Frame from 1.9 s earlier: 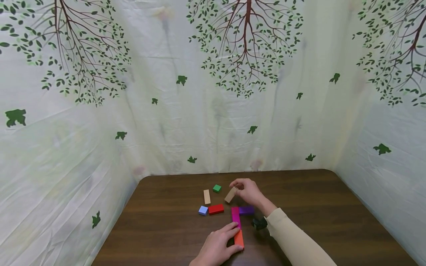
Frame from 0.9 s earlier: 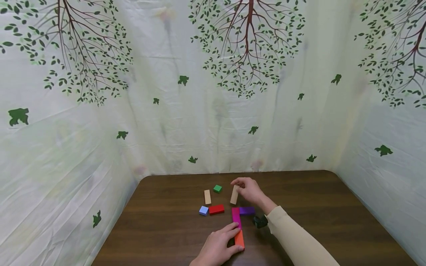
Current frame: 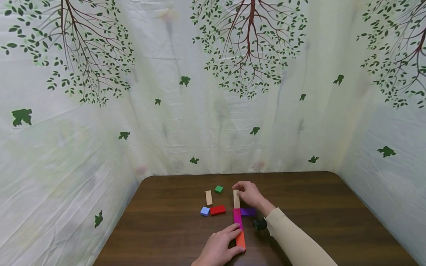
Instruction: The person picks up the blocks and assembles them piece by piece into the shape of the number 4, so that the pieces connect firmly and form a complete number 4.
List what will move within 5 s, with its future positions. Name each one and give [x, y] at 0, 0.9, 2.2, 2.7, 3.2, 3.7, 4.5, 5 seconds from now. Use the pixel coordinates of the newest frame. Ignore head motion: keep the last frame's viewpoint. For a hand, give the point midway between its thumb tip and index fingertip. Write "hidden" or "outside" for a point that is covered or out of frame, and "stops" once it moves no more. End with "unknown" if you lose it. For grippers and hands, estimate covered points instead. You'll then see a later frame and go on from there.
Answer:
right hand: [229, 191] [227, 195] [228, 195] [230, 192] [236, 197] [237, 211] [239, 217] [239, 218]

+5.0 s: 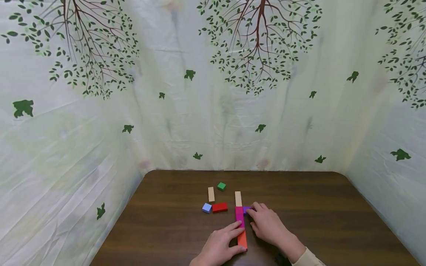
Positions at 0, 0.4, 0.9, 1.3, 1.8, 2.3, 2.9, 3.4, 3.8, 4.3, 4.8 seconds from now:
left hand: [240, 238] [240, 236] [231, 226] [223, 210] [218, 206] [216, 207] [215, 207] [215, 207] [216, 205] [221, 207] unknown

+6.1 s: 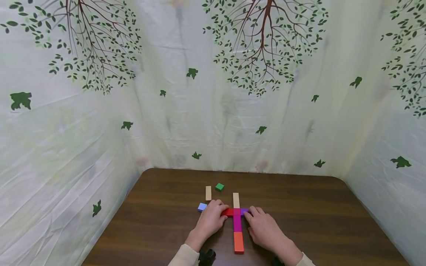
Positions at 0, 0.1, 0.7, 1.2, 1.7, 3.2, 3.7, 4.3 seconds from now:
left hand: [222, 212] [222, 212] [222, 208] [216, 201] [208, 200] [200, 209] stops

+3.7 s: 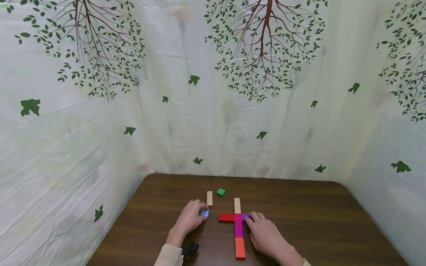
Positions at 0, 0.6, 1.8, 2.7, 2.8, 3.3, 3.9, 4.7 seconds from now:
small light blue square block: [204, 214] [205, 212] [214, 216] stops
left hand: [202, 214] [203, 213] [212, 217] [213, 217] [213, 218] [213, 218] [215, 218] [214, 215]

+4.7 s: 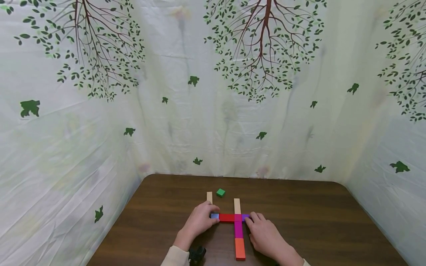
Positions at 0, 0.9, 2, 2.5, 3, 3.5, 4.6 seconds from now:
left hand: [213, 215] [204, 204] [203, 195] stops

